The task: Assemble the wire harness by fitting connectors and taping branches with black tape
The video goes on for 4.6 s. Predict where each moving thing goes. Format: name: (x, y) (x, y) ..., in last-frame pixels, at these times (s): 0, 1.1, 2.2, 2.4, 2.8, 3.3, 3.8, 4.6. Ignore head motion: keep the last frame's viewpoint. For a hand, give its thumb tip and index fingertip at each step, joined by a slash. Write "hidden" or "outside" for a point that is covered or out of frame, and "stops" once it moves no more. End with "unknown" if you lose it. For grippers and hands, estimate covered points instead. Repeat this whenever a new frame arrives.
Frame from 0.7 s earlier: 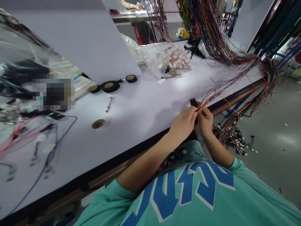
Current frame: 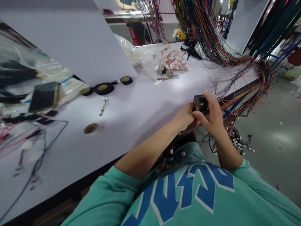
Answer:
black tape roll: (200, 103) (198, 96) (203, 100) (197, 94) (211, 92) (211, 105) (212, 86) (218, 101)
partly taped wire harness: (196, 115) (202, 110) (203, 108) (200, 107) (203, 110) (207, 104) (210, 101) (211, 97)
left hand: (200, 115)/(203, 112) (203, 108)/(206, 108) (201, 105)/(201, 107) (205, 100)/(204, 109) (210, 106)/(210, 104) (207, 106)/(207, 102) (213, 96)/(215, 98) (213, 97)/(217, 95)
right hand: (198, 108)/(204, 98) (202, 104)/(205, 103) (204, 105)/(203, 102) (200, 99)/(202, 97) (210, 94)/(213, 84) (210, 107)/(210, 104) (212, 93)/(215, 89) (221, 100)/(220, 98)

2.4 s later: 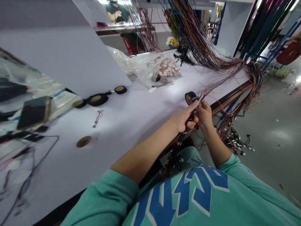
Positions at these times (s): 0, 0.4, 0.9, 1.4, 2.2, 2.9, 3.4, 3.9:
black tape roll: (190, 98) (204, 95) (206, 107) (204, 89) (212, 103) (202, 102) (196, 101) (195, 107)
partly taped wire harness: (194, 110) (197, 113) (201, 108) (204, 104) (205, 100) (199, 93) (189, 92) hidden
left hand: (198, 104)/(198, 113) (204, 109)/(204, 108) (201, 110)/(201, 105) (206, 99)/(208, 102) (207, 100)/(210, 98) (201, 88)/(200, 87) (195, 90)/(191, 89) unknown
right hand: (194, 103)/(196, 101) (202, 98)/(205, 87) (204, 110)/(204, 107) (206, 97)/(208, 92) (214, 103)/(213, 101) (195, 93)/(194, 86) (192, 94)/(192, 99) (194, 107)/(191, 99)

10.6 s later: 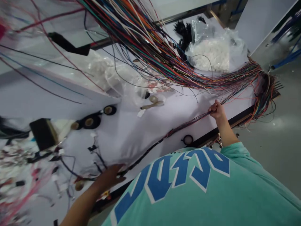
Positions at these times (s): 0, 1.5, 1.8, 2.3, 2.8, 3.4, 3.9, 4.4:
partly taped wire harness: (167, 135) (175, 135) (174, 136) (172, 137) (174, 135) (170, 136) (163, 143) (161, 140)
right hand: (215, 97)/(216, 106) (183, 119)/(182, 120) (182, 119)/(182, 120) (182, 116)/(182, 117) (183, 115)/(182, 118) (194, 110)/(194, 115) (227, 97)/(231, 102) (237, 87)/(239, 92)

